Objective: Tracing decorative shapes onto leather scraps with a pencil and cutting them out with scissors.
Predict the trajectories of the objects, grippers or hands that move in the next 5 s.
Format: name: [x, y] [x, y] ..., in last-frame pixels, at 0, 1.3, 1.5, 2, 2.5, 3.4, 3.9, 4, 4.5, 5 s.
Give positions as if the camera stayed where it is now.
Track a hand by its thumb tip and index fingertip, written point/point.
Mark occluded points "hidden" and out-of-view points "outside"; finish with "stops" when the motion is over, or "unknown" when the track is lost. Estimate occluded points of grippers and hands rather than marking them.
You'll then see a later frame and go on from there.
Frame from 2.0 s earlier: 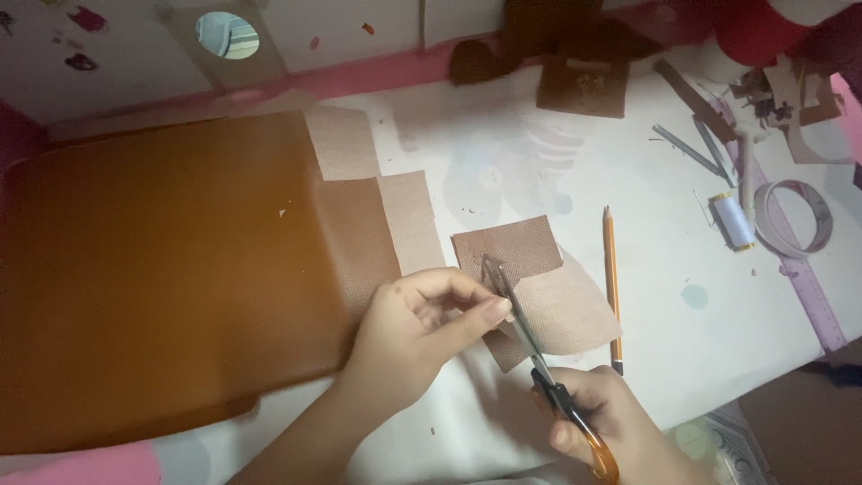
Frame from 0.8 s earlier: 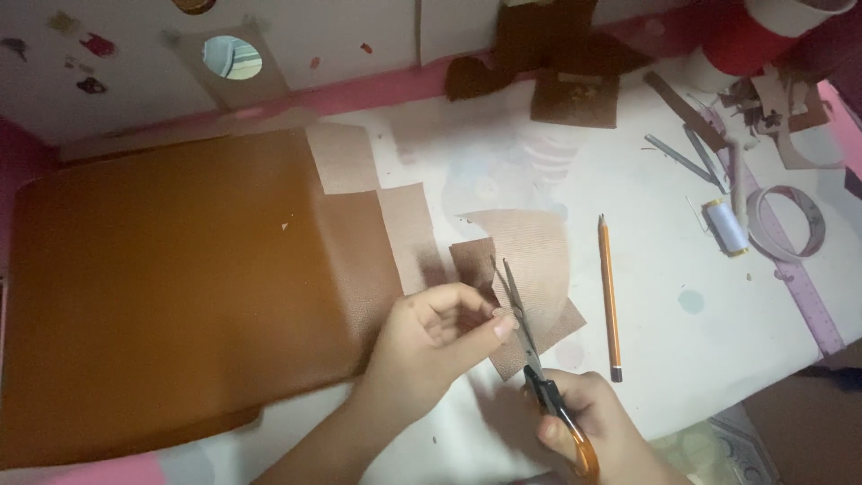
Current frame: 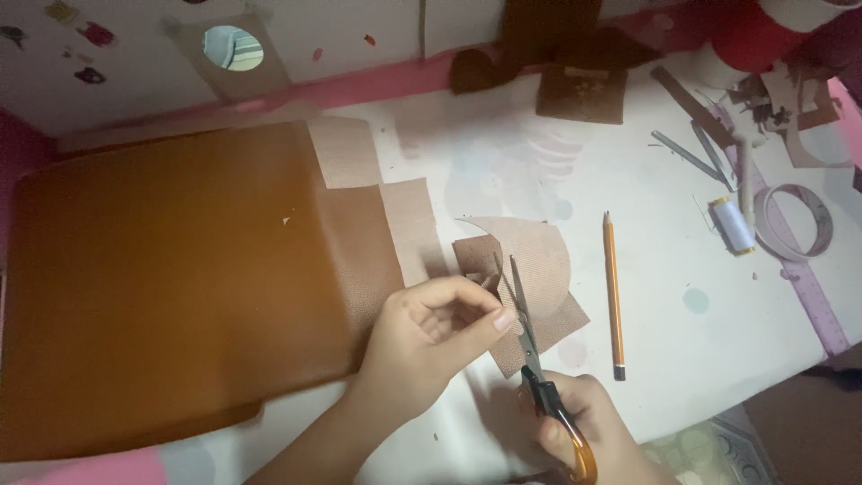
orange and black scissors: [535, 370] [537, 377] [537, 379] [538, 370] [535, 373] [542, 376] [542, 375] [544, 377] [692, 258] [689, 253]
leather scrap with flower-shaped holes: [531, 269] [536, 303] [534, 308] [542, 296] [540, 308] [528, 326] [520, 300] [518, 294] [501, 317] [501, 317]
small leather flower cutout: hidden hidden hidden hidden hidden hidden hidden [497, 307] [510, 298] [541, 355]
left hand: [507, 317]/[503, 320] [505, 329]/[497, 334] [502, 330]/[494, 335] [503, 323]/[497, 322] [503, 332]/[490, 338] [496, 324]/[489, 324] [497, 322]/[491, 324] [495, 319]/[491, 319] [500, 309]/[504, 303] [534, 354]/[527, 351]
right hand: [544, 424]/[547, 428] [548, 437]/[560, 432] [550, 443]/[555, 435] [544, 427]/[561, 428] [545, 431]/[565, 427] [553, 437]/[571, 431] [545, 435]/[557, 434] [545, 433]/[573, 433] [668, 296]/[684, 316] [662, 299]/[663, 289]

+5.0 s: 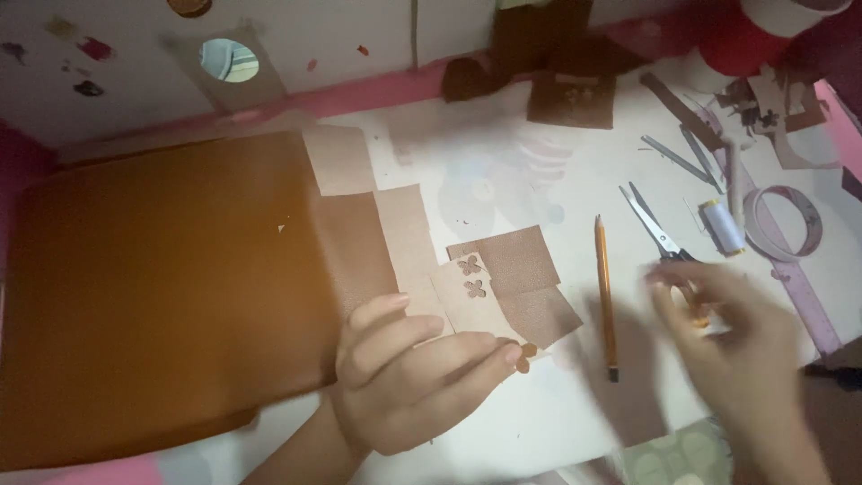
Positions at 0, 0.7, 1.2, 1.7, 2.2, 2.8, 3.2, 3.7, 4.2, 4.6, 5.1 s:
orange and black scissors: [672, 252] [672, 252] [672, 252] [672, 252] [672, 252] [672, 252] [672, 252] [672, 252] [725, 265] [506, 356] [500, 352]
leather scrap with flower-shaped holes: [477, 310] [477, 310] [477, 310] [472, 330] [560, 188] [552, 189] stops
small leather flower cutout: [524, 357] [519, 335] [478, 275] [449, 253] [459, 258] [492, 311] [505, 321] [483, 295] [477, 282] [491, 296] [491, 298]
left hand: [518, 356]/[510, 354] [513, 349]/[527, 321] [472, 291]/[472, 280] [443, 269]/[440, 256] [454, 276]/[448, 255] [491, 313]/[493, 273] [497, 327]/[503, 318] [476, 294]/[482, 273] [473, 281]/[478, 282] [483, 298]/[482, 303] [484, 299]/[478, 303]
right hand: [649, 300]/[650, 291] [527, 347]/[520, 350] [490, 344]/[520, 305] [496, 348]/[515, 346] [579, 209]/[593, 185] [489, 316]/[494, 310] [510, 323]/[540, 306] [683, 297]/[697, 304] [684, 310]/[692, 315] [493, 407]/[502, 400] [492, 405]/[501, 400]

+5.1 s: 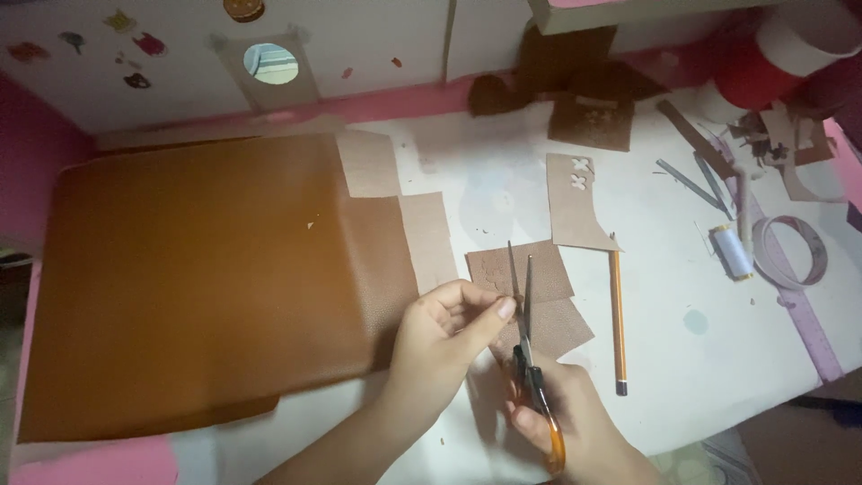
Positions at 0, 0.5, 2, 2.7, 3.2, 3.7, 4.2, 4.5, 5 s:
orange and black scissors: [525, 356] [523, 352] [527, 362] [531, 369] [667, 290] [683, 295] stops
small leather flower cutout: [515, 304] [515, 308] [507, 309] [510, 303] [507, 294] [503, 285] [495, 276] [482, 275] [509, 289]
left hand: [508, 306]/[501, 309] [513, 311]/[506, 314] [504, 303]/[501, 306] [507, 301]/[501, 306] [499, 291]/[506, 294] [498, 296]/[496, 283] [490, 288]/[488, 278] [481, 288]/[478, 273] [504, 299]/[500, 292]
right hand: [513, 407]/[517, 405] [515, 402]/[516, 407] [524, 410]/[525, 419] [528, 416]/[533, 421] [645, 324]/[669, 345] [605, 342]/[596, 313] [509, 317]/[513, 315] [616, 282]/[598, 268] [559, 280]/[545, 270]

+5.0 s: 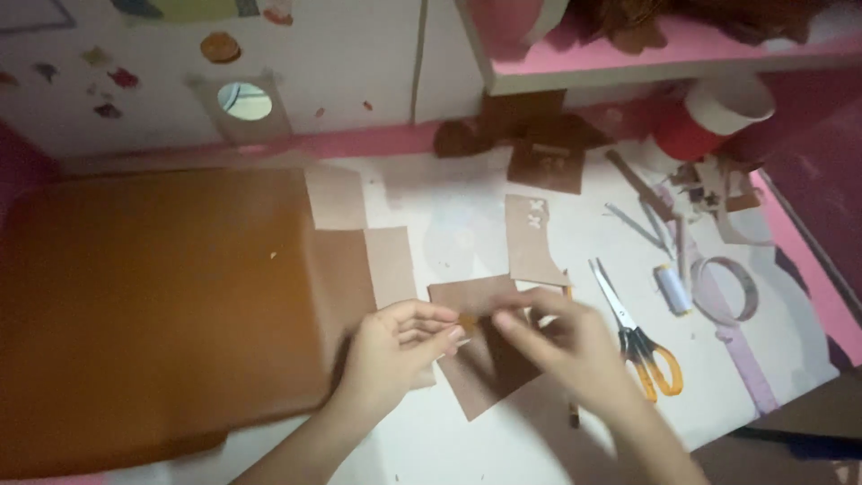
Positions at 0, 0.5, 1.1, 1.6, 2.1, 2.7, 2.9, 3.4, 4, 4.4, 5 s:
small leather flower cutout: [467, 322] [482, 299] [479, 322] [479, 322] [479, 322] [479, 322] [479, 322] [482, 324] stops
left hand: [460, 333]/[456, 325] [437, 344]/[460, 337] [445, 352]/[456, 341] [441, 344]/[445, 346] [441, 346]/[445, 339] [444, 364]/[461, 329] [450, 355]/[462, 321] [458, 339]/[473, 318] [466, 339]/[446, 296] [471, 342]/[443, 289] [473, 324]/[469, 311]
right hand: [511, 314]/[500, 304] [489, 297]/[487, 300] [520, 305]/[516, 302] [530, 272]/[548, 260] [538, 265]/[558, 250] [482, 334]/[492, 312] [484, 329]/[497, 309] [490, 329]/[496, 311] [542, 318]/[550, 311] [568, 335]/[574, 330] [489, 330]/[501, 323]

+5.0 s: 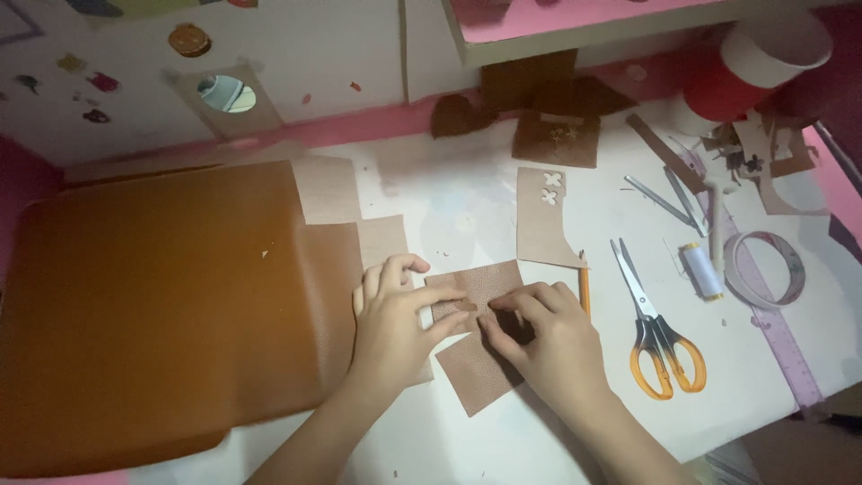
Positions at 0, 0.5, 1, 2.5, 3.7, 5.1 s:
small leather flower cutout: [465, 307] [459, 303] [458, 305] [452, 303] [460, 290] [453, 281]
small leather flower cutout: [447, 287] [447, 287] [447, 287] [447, 287] [449, 271] [437, 258]
left hand: [469, 313]/[465, 299] [443, 303]/[444, 284] [451, 299]/[452, 286] [452, 328]/[432, 273] [445, 291]/[448, 274] [431, 267]/[429, 264]
right hand: [485, 319]/[499, 311] [465, 315]/[475, 301] [461, 318]/[471, 302] [528, 302]/[532, 308] [472, 303]/[482, 282] [460, 291]/[469, 290]

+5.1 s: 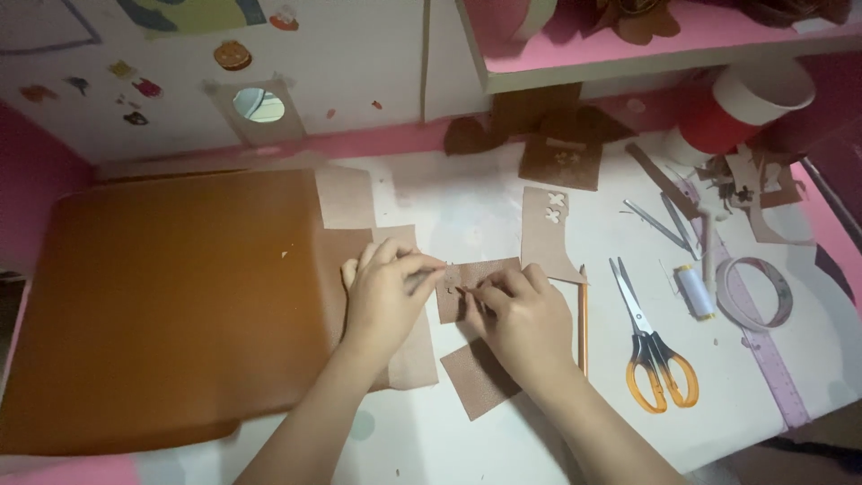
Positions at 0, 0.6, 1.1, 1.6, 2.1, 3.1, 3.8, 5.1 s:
left hand: [441, 275]/[439, 272] [450, 290]/[451, 283] [449, 288]/[451, 281] [455, 291]/[456, 286] [460, 301]/[459, 295] [447, 286]/[447, 274] [470, 304]/[463, 289] [454, 319]/[433, 262]
right hand: [468, 299]/[476, 298] [470, 300]/[483, 298] [493, 312]/[508, 297] [497, 315]/[505, 300] [493, 310]/[504, 307] [484, 316]/[493, 306] [486, 314]/[499, 301] [523, 290]/[526, 299]

